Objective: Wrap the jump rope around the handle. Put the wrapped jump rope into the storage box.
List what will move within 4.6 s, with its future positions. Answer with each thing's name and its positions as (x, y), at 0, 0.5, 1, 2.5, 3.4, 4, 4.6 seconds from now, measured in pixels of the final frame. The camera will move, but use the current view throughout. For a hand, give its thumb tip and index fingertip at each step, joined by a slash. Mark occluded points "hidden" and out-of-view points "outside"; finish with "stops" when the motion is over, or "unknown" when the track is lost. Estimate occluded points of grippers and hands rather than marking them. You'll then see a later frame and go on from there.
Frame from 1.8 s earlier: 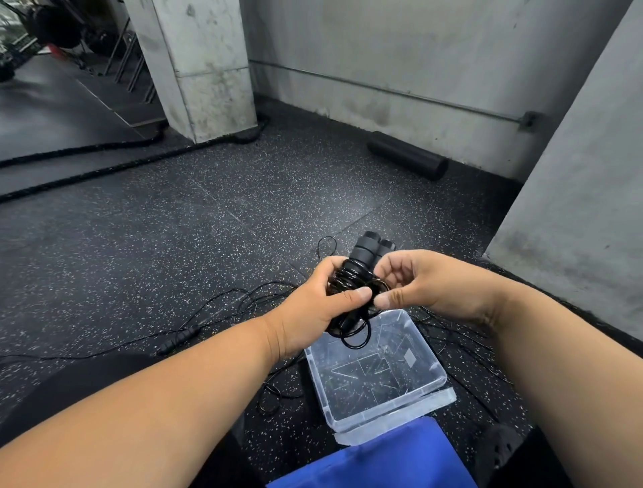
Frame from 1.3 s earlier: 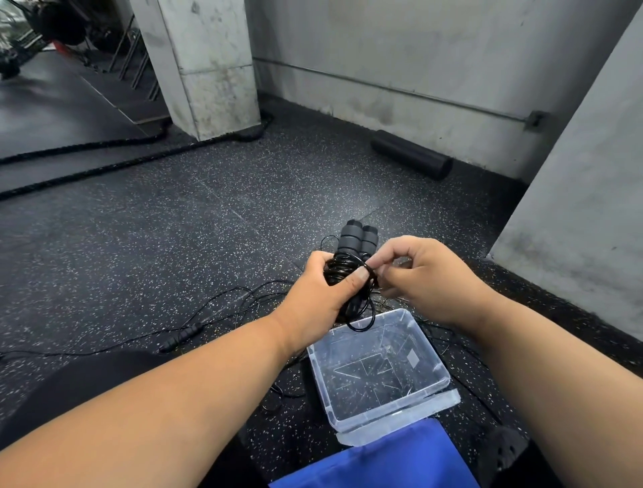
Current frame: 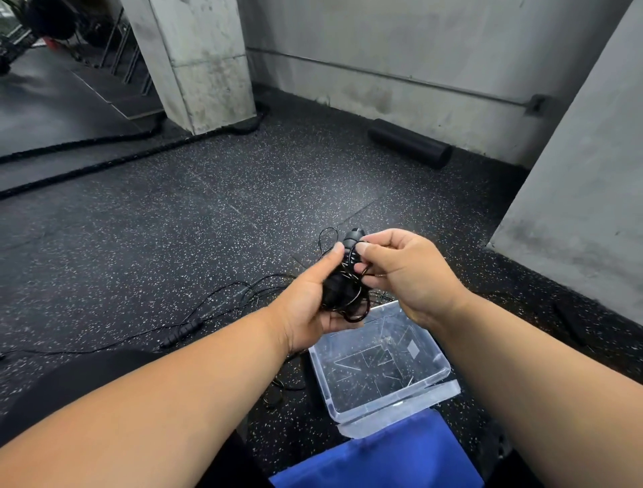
black jump rope with foam handles: (347, 279) (356, 284) (338, 281) (336, 270) (331, 281) (330, 290) (345, 352)
left hand: (346, 247)/(368, 270) (350, 255)/(359, 274) (331, 255)/(336, 268) (322, 237)/(339, 259) (317, 263)/(331, 274) (305, 250)/(325, 273) (307, 256)/(318, 280)
right hand: (356, 247)/(359, 246) (352, 252)/(342, 273) (339, 253)/(341, 263) (340, 241)/(332, 261) (334, 260)/(325, 272) (332, 275)/(328, 285) (354, 345)/(352, 351)

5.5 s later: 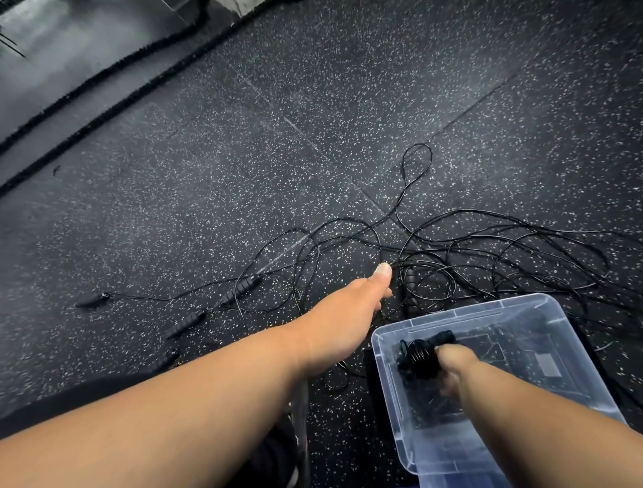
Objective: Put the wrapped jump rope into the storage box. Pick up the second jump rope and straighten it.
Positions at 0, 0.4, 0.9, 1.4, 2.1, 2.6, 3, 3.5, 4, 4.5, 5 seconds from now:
black jump rope with foam handles: hidden hidden hidden (459, 265) (452, 265) (383, 216) (414, 243) (543, 288) outside (579, 330) (404, 319)
left hand: (383, 261)/(394, 290) (383, 260)/(394, 289) (398, 266)/(396, 288) (406, 260)/(403, 291) (399, 241)/(396, 277) (405, 239)/(353, 193) (447, 229)/(467, 288) (261, 97)/(362, 124) outside/(640, 365) (564, 148)/outside (233, 85)/(342, 65)
right hand: (434, 354)/(426, 358) (443, 360)/(437, 358) (455, 329)/(454, 340) (466, 278)/(468, 286) (464, 285)/(463, 276) (400, 154)/(406, 158) outside (526, 428)/(494, 422) unknown

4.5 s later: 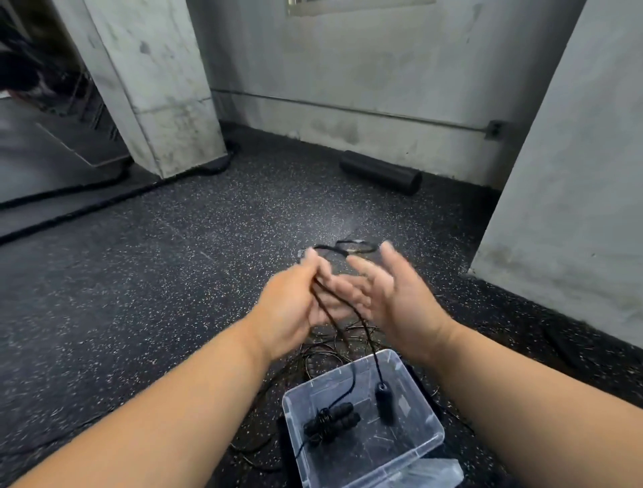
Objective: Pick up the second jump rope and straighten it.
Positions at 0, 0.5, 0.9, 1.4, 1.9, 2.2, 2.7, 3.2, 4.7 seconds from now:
black jump rope with foam handles: (334, 298) (288, 313) (331, 312) (330, 309) (291, 343) (338, 323) (329, 334) (314, 369) (293, 366)
left hand: (314, 250)/(332, 276) (228, 234)/(263, 231) (288, 262)/(286, 259) (279, 243)/(310, 246) (227, 246)/(253, 243) (300, 282)/(316, 315) (301, 314)/(309, 337) (272, 262)/(295, 273) (271, 277)/(298, 312)
right hand: (376, 246)/(337, 260) (294, 362)/(296, 327) (311, 310)/(310, 349) (316, 337)/(302, 336) (291, 356)/(292, 396) (341, 275)/(332, 306) (323, 316)/(314, 318) (294, 357)/(288, 382) (312, 352)/(296, 356)

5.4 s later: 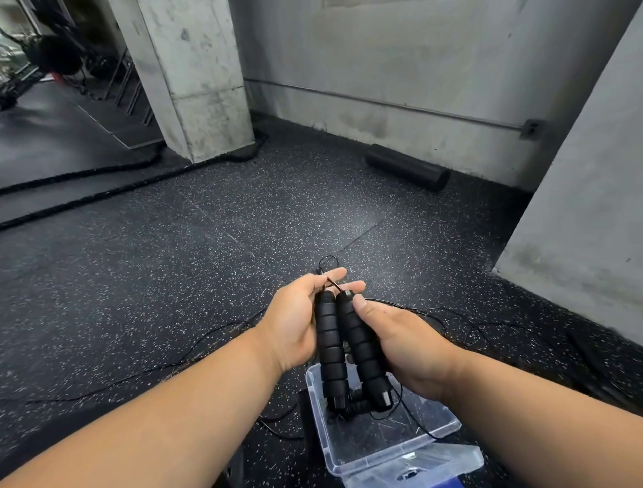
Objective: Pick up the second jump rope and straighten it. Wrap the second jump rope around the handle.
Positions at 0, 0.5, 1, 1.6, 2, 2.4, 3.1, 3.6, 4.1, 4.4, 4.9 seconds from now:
black jump rope with foam handles: (348, 347) (351, 347) (348, 350) (364, 335) (338, 252) (323, 246) (346, 294) (337, 299) (389, 351) (348, 286) (338, 327)
left hand: (326, 281)/(347, 277) (333, 286)/(345, 278) (325, 284)/(336, 278) (364, 319)/(366, 308) (360, 290)/(355, 276) (343, 274)/(341, 270) (350, 319)/(332, 310) (340, 333)/(313, 304) (379, 393)/(375, 342) (368, 324)/(346, 267) (327, 357)/(321, 324)
right hand: (352, 297)/(331, 312) (356, 283)/(335, 307) (330, 320)/(320, 340) (391, 329)/(385, 319) (383, 285)/(411, 219) (335, 332)/(356, 351) (362, 319)/(393, 308) (369, 315)/(394, 314) (377, 319)/(400, 324) (358, 309)/(359, 324) (346, 339)/(359, 340)

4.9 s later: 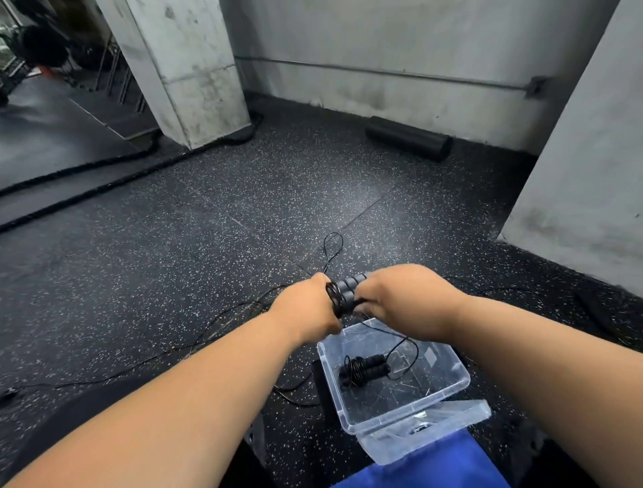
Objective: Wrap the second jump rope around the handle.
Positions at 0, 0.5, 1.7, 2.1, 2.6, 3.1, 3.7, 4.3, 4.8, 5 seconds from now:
black jump rope with foam handles: (345, 294) (375, 284) (359, 320) (367, 275) (341, 291) (391, 293) (359, 321) (333, 250) (374, 329) (384, 329)
left hand: (336, 323)/(328, 293) (374, 326)/(369, 281) (343, 350)/(349, 314) (381, 323)/(372, 269) (336, 320)/(332, 280) (398, 347)/(394, 302) (344, 345)/(359, 303) (355, 269)/(343, 253) (374, 372)/(380, 314) (387, 373)/(394, 317)
right hand: (353, 304)/(366, 304) (373, 267)/(389, 281) (364, 332)/(376, 306) (381, 277)/(393, 292) (363, 323)/(376, 326) (384, 290)/(392, 296) (366, 324)/(383, 309) (360, 317)/(374, 323) (380, 300)/(396, 303) (385, 286)/(401, 300)

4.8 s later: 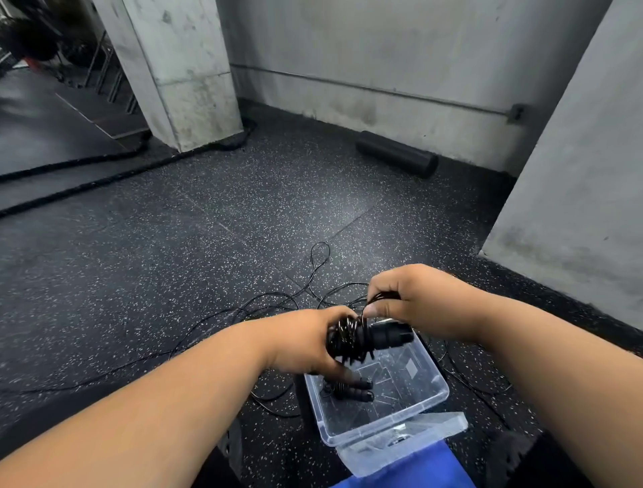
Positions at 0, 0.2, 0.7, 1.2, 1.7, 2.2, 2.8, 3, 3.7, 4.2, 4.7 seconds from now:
black jump rope with foam handles: (357, 338) (366, 339) (362, 294) (323, 256) (331, 271) (318, 268) (318, 270) (321, 272) (321, 268) (317, 277) (329, 270)
left hand: (355, 381)/(362, 324) (367, 382)/(376, 327) (373, 320)/(363, 258) (336, 257)/(330, 253) (345, 258)/(342, 266) (327, 253)/(322, 264) (328, 257)/(319, 268) (335, 264)/(324, 271) (340, 262)/(318, 263) (340, 269)/(313, 272) (350, 275)/(322, 269)
right hand: (363, 310)/(378, 313) (369, 296)/(383, 310) (354, 285)/(350, 294) (372, 273)/(372, 276) (368, 276)/(370, 280) (353, 272)/(351, 285) (336, 308)/(349, 293) (352, 305)/(351, 296) (351, 296)/(351, 294) (350, 305)/(338, 299) (367, 298)/(349, 273)

